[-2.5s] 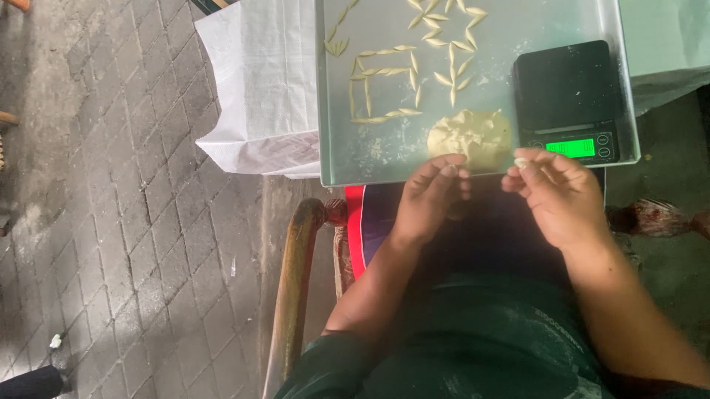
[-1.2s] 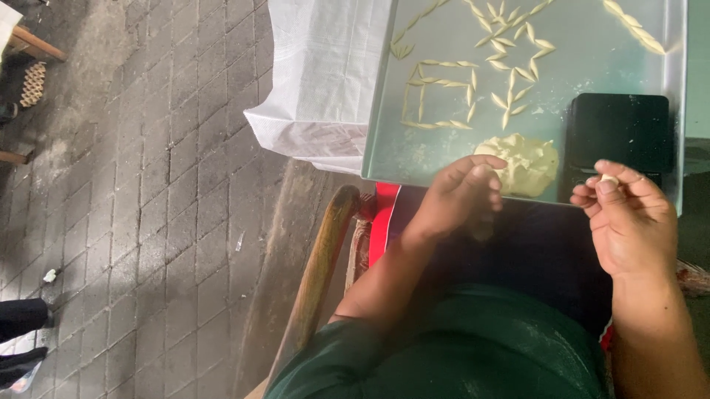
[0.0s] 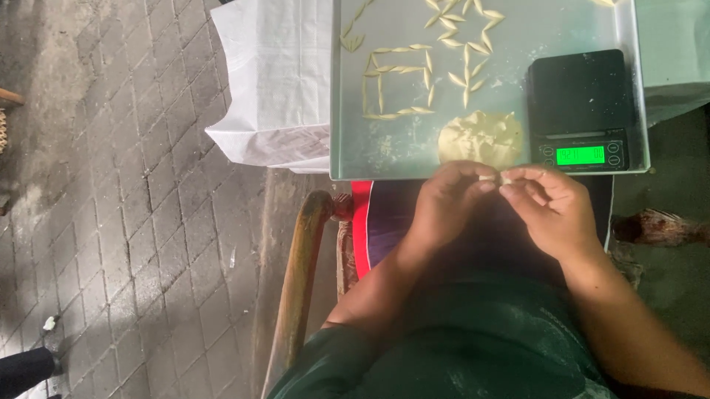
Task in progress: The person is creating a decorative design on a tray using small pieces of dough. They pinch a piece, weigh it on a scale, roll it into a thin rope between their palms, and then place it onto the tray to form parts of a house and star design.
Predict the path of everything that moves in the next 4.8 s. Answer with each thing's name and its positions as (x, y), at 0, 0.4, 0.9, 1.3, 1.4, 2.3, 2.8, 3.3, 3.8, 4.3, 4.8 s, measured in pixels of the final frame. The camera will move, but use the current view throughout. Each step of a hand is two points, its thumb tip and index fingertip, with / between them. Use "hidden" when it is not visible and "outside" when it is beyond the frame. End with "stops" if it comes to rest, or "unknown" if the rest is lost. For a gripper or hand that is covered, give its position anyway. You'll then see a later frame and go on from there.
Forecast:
small dough piece: (506, 180) (503, 185) (533, 166) (538, 165) (543, 164) (536, 173) (535, 170) (532, 172) (531, 172) (524, 174) (494, 179)
small dough piece: (486, 177) (474, 171) (460, 164) hidden hidden hidden hidden hidden hidden hidden (450, 162)
left hand: (491, 185)/(490, 173) (493, 190)/(494, 183) (446, 160)/(457, 158) (437, 161)/(453, 158) (440, 163)/(455, 158) (444, 167)/(456, 174) (441, 167)/(456, 157) (447, 171)/(460, 162) (448, 169)/(454, 177) (454, 174)/(464, 166) (423, 167)/(458, 154)
right hand: (506, 189)/(506, 178) (503, 193)/(505, 185) (537, 168)/(533, 162) (539, 169)/(529, 160) (542, 166)/(532, 158) (538, 177)/(532, 174) (537, 174)/(525, 164) (538, 175)/(524, 166) (534, 174)/(531, 168) (528, 178)/(518, 167) (465, 201)/(461, 193)

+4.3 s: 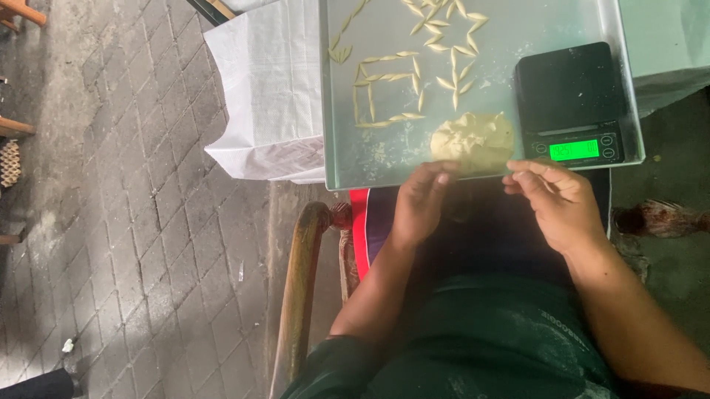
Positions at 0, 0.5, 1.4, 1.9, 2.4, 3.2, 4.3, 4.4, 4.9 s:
small dough piece: (517, 172) (487, 179) (432, 193) (420, 191) (407, 189) (403, 179) hidden hidden (362, 45)
small dough piece: hidden (441, 165) (415, 156) (394, 154) (386, 157) (381, 142) (359, 131) stops
left hand: (446, 177)/(455, 168) (415, 172)/(449, 157) (380, 174)/(421, 154) (404, 140)/(402, 127) (345, 169)/(385, 154) (340, 160)/(380, 144) (338, 144)/(363, 128) (337, 144)/(359, 130) (346, 141)/(367, 131)
right hand: (521, 175)/(511, 165) (459, 202)/(454, 195) (459, 193)/(459, 168) (404, 192)/(452, 128) (452, 122)/(440, 82) (468, 110)/(436, 60) (373, 160)/(361, 130) (372, 146)/(359, 121) (361, 35)/(360, 29)

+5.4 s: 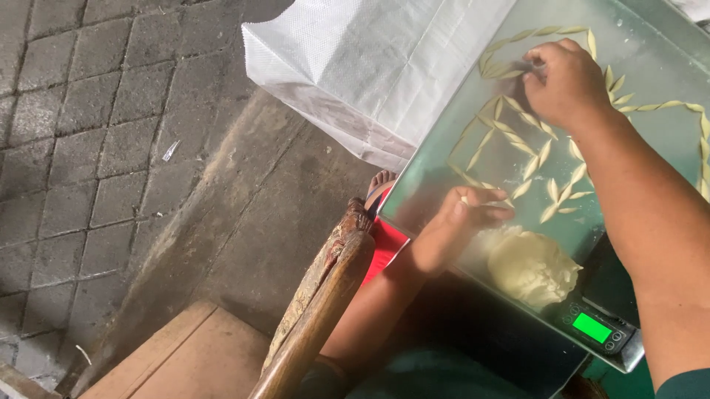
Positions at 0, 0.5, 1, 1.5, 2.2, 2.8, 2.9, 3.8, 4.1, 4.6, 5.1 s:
left hand: (463, 204)/(478, 207) (467, 205)/(482, 205) (468, 205)/(484, 204) (468, 206)/(479, 204) (468, 206)/(479, 205) (469, 204)/(477, 206) (469, 205)/(477, 206) (470, 196)/(483, 187) (505, 239)/(505, 217) (530, 303)/(552, 270) (487, 304)/(566, 285)
right hand: (528, 73)/(528, 59) (519, 75)/(516, 66) (519, 79)/(519, 68) (519, 79)/(517, 69) (519, 78)/(521, 70) (510, 78)/(518, 64) (510, 79)/(519, 63) (490, 167)/(481, 161) (513, 246)/(511, 234) (511, 324)/(514, 319) (511, 343)/(509, 332)

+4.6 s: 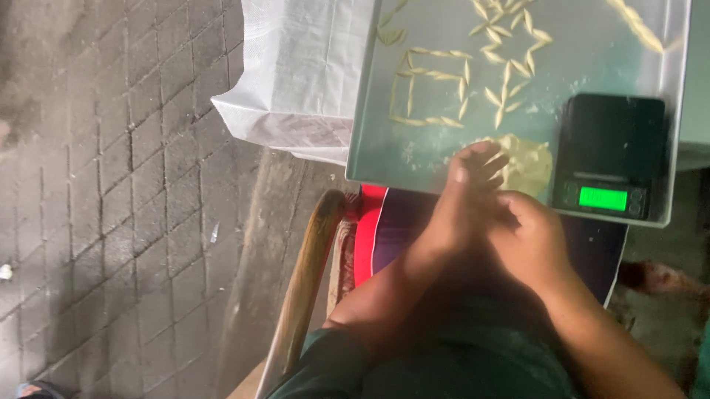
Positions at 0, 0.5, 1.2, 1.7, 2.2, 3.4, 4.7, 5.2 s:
small dough piece: hidden hidden hidden hidden (443, 189) (408, 46) (411, 46) (404, 42)
left hand: (463, 172)/(489, 148) (428, 189)/(494, 148) (417, 169)/(478, 119) (407, 165)/(477, 127) (385, 151)/(455, 115) (421, 148)/(471, 145) (420, 149)/(462, 142) (507, 183)/(481, 124)
right hand: (485, 214)/(483, 206) (487, 227)/(475, 215) (500, 130)/(531, 112) (530, 160)/(509, 105) (539, 128)/(500, 90) (419, 43)/(415, 41) (423, 35)/(420, 37) (494, 158)/(485, 160)

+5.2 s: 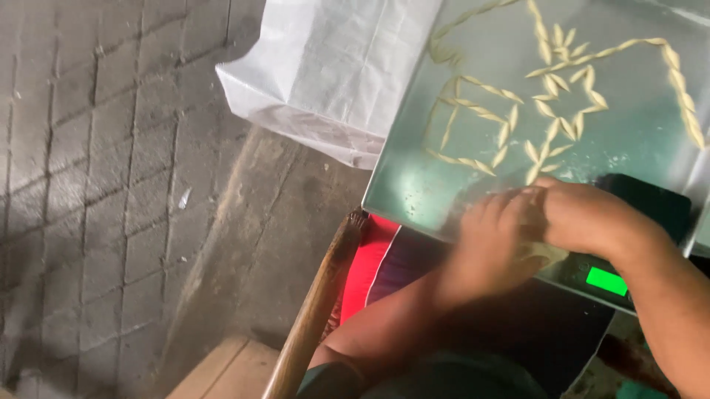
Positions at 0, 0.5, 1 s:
left hand: (539, 259)/(530, 192) (559, 248)/(546, 207) (541, 241)/(528, 224)
right hand: (527, 222)/(513, 217) (550, 239)/(539, 234) (551, 243)/(539, 233)

